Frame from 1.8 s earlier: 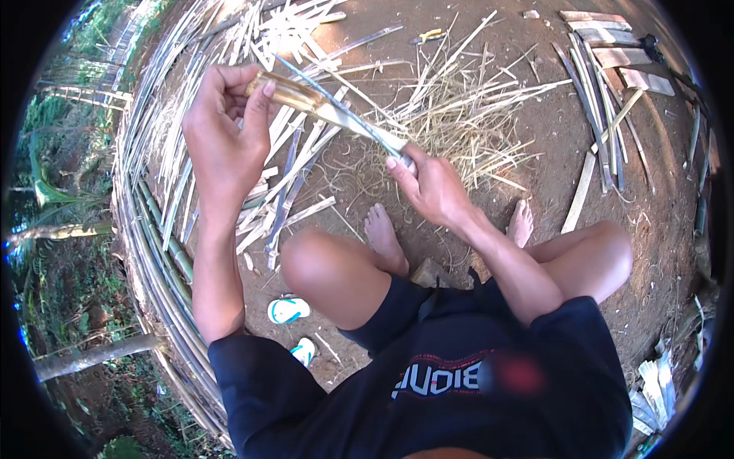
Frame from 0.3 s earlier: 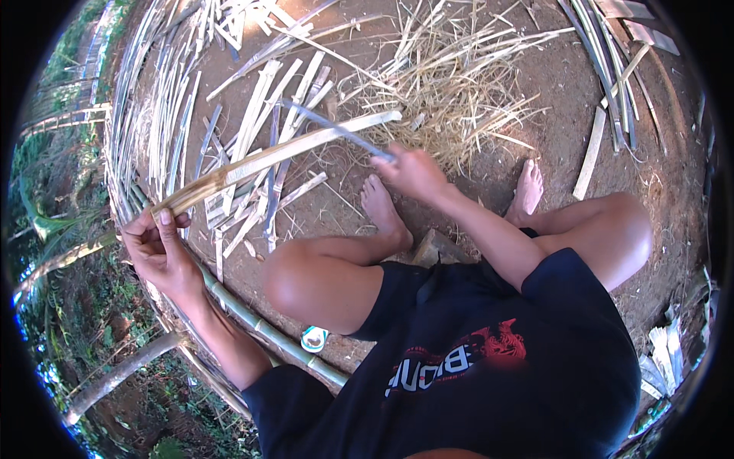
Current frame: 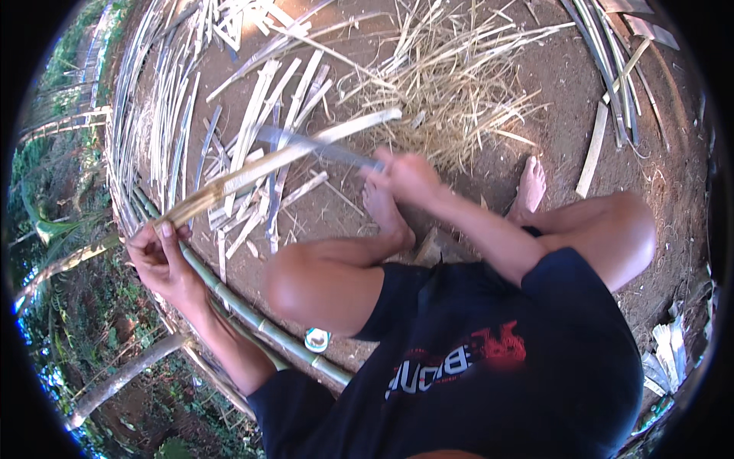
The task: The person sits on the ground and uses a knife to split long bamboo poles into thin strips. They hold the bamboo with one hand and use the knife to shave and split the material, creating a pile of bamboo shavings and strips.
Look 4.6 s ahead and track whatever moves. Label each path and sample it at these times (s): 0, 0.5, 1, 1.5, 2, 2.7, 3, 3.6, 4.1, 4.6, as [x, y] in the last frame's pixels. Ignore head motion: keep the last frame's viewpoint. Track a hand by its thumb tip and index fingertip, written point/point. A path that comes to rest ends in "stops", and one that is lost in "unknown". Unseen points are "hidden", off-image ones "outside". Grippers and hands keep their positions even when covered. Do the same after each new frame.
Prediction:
flat bamboo strip: [281, 157] [280, 155] [259, 166] [291, 168] [293, 170] [290, 161] [278, 157] [285, 166] [290, 166] [291, 161]
long knife with red handle: [327, 150] [426, 130] [335, 125] [339, 148] [322, 164] [367, 138] [415, 133] [357, 145] [310, 182] [408, 132]
left hand: [163, 225]/[158, 226] [163, 217]/[160, 218] [163, 199]/[162, 180] [170, 234]/[171, 218] [171, 243]/[172, 225] [162, 228]/[164, 216] [153, 217]/[160, 204] [168, 224]/[170, 217] [173, 233]/[171, 227] [165, 226]/[168, 220]
right hand: [368, 173]/[381, 164] [434, 154]/[445, 152] [376, 169]/[381, 162] [389, 185]/[393, 180] [389, 182]/[387, 180] [415, 161]/[416, 156] [418, 155]/[420, 158] [398, 184]/[396, 177] [374, 196]/[371, 189] [431, 167]/[432, 163]

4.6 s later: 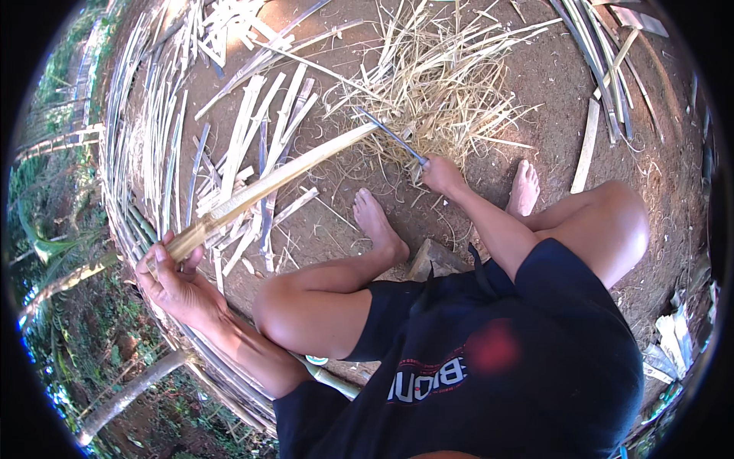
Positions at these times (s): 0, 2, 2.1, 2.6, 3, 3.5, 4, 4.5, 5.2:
long knife with red handle: [396, 139] [347, 145] [350, 147] [406, 136] [277, 207] [361, 153] [331, 163] [409, 141] [317, 170]
left hand: [154, 255]/[156, 249] [159, 256]/[156, 245] [157, 255]/[154, 244] [170, 263]/[160, 250] [172, 256]/[159, 243] [171, 257]/[161, 244] [164, 250]/[158, 235] [160, 249]/[154, 236] [155, 239]/[156, 234]
right hand: [420, 173]/[421, 169] [386, 176]/[387, 170] [395, 177]/[397, 170] [421, 169]/[423, 172] [349, 222]/[350, 213] [402, 185]/[403, 183] [390, 181]/[387, 174] [420, 171]/[422, 165] [370, 193]/[368, 185]

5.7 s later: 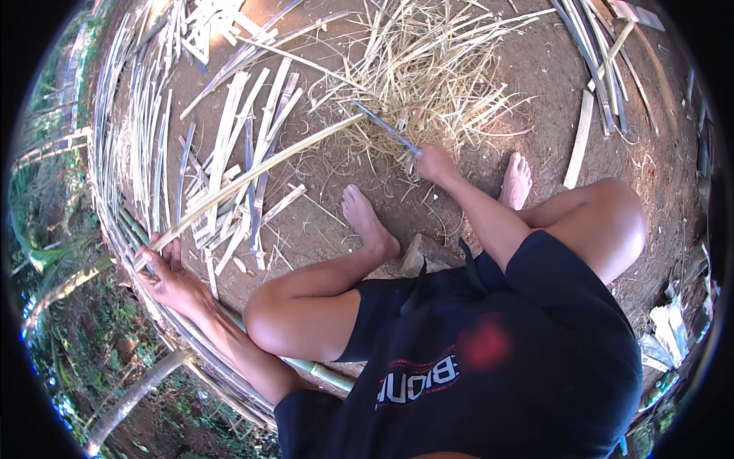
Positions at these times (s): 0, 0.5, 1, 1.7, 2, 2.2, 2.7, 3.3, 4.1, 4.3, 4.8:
long knife with red handle: [390, 131] [367, 135] [379, 129] [331, 145] [325, 146] [402, 124] [320, 146] [341, 142] [310, 149] [300, 161] [394, 119]
left hand: [144, 250]/[145, 242] [142, 252]/[147, 249] [147, 257]/[151, 253] [151, 262]/[150, 253] [153, 260]/[148, 252] [151, 257]/[148, 251] [162, 261]/[152, 246] [147, 252]/[151, 244] stops
right hand: [417, 162]/[418, 161] [394, 168]/[396, 163] [406, 161]/[408, 159] [374, 173]/[374, 171] [386, 169]/[384, 168] [422, 152]/[424, 152] [359, 186]/[360, 178] [383, 179]/[380, 172] [361, 183]/[360, 179] [367, 180]/[364, 175] [413, 153]/[415, 151]

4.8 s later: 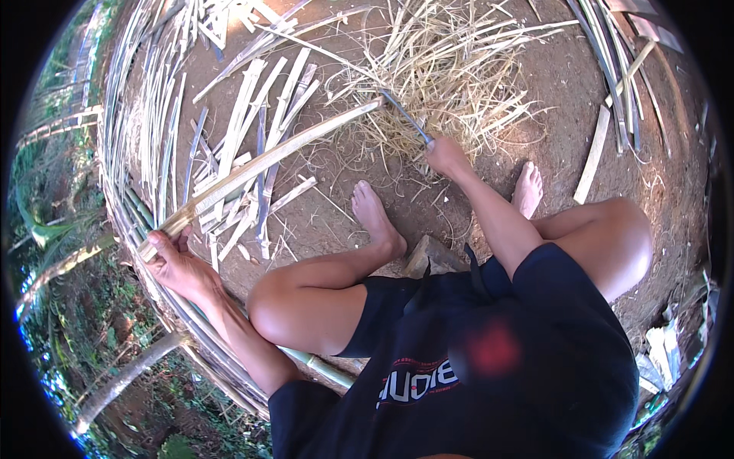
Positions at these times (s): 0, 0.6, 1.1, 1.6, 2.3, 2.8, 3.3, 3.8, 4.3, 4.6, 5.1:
flat bamboo strip: [262, 163] [262, 163] [265, 158] [255, 165] [266, 168] [269, 158] [265, 159] [262, 169] [263, 166] [266, 162] [247, 180]
long knife with red handle: [408, 118] [300, 161] [378, 124] [403, 119] [303, 169] [386, 117] [366, 121] [396, 129] [352, 140] [408, 129] [396, 127]
right hand: [426, 154]/[428, 151] [367, 185]/[366, 181] [407, 158]/[407, 153] [419, 155]/[421, 150] [369, 183]/[367, 178] [407, 150]/[405, 147] [396, 161]/[398, 158] [417, 164]/[417, 162] [388, 180]/[392, 175] [425, 164]/[426, 161] [416, 162]/[418, 160]

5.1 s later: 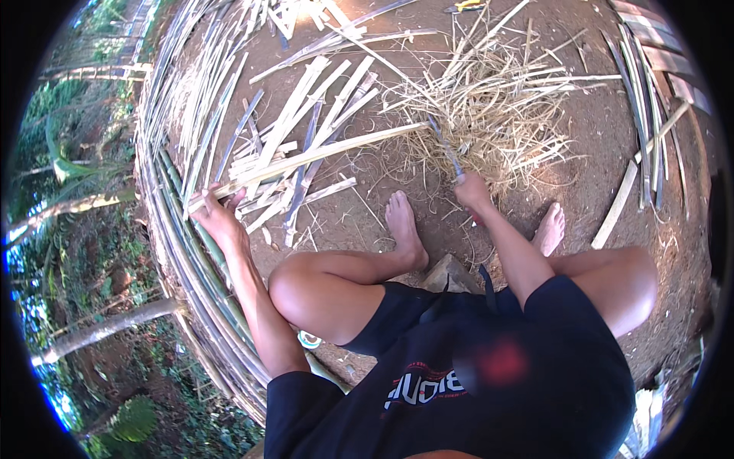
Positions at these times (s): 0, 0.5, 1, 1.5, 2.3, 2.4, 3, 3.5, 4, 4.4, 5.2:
flat bamboo strip: [304, 158] [307, 163] [320, 156] [325, 154] [326, 153] [327, 152] [323, 152] [325, 154] [313, 151] stops
long knife with red handle: [446, 148] [343, 171] [330, 176] [418, 141] [399, 149] [414, 147] [450, 147] [445, 147] [426, 144] [358, 156] [418, 143]
left hand: [203, 190]/[194, 188] [216, 199]/[206, 195] [215, 192]/[209, 187] [213, 194]/[202, 187] [207, 190]/[211, 189] [208, 195]/[213, 192] [216, 194]/[217, 190] [212, 191]/[211, 188] [211, 184]/[206, 179] [216, 190]/[208, 187] [221, 187]/[206, 177]
right hand: [458, 184]/[460, 183] [394, 209]/[394, 202] [397, 204]/[395, 194] [443, 181]/[444, 176] [434, 183]/[436, 182] [442, 182]/[443, 180] [465, 183]/[466, 180] [462, 186]/[463, 182] [441, 182]/[444, 179] [401, 199]/[403, 194] [440, 186]/[440, 181]

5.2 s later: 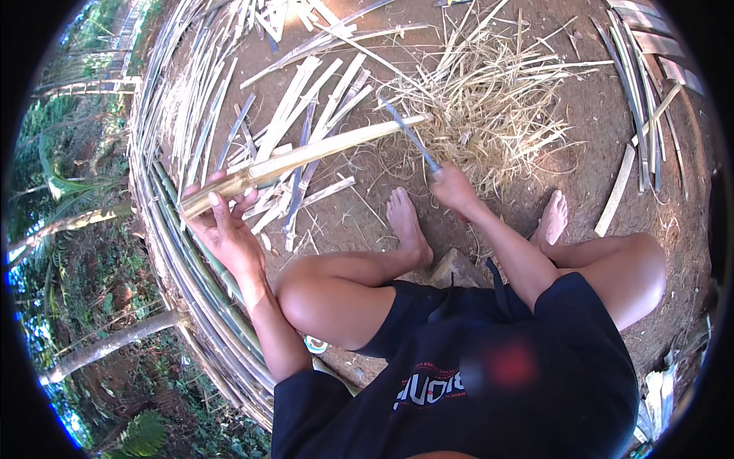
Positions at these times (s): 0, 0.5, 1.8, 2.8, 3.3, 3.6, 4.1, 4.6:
flat bamboo strip: [307, 154] [314, 150] [336, 175] [333, 178] [319, 183] [312, 192] [310, 196] [324, 186]
long knife with red handle: [413, 138] [351, 161] [474, 144] [470, 144] [472, 148] [472, 146] [378, 156] [432, 148]
left hand: [213, 194]/[197, 185] [221, 188]/[201, 182] [175, 224]/[211, 245] [195, 239]/[212, 249] [180, 242]/[202, 253] [181, 251]/[205, 263] [180, 255]/[208, 267] [192, 255]/[208, 266]
right hand: [438, 180]/[437, 176] [395, 207]/[396, 197] [484, 185]/[487, 182] [486, 189]/[492, 180] [485, 190]/[493, 180] [486, 189]/[494, 179] [405, 202]/[420, 196] [454, 190]/[459, 192]

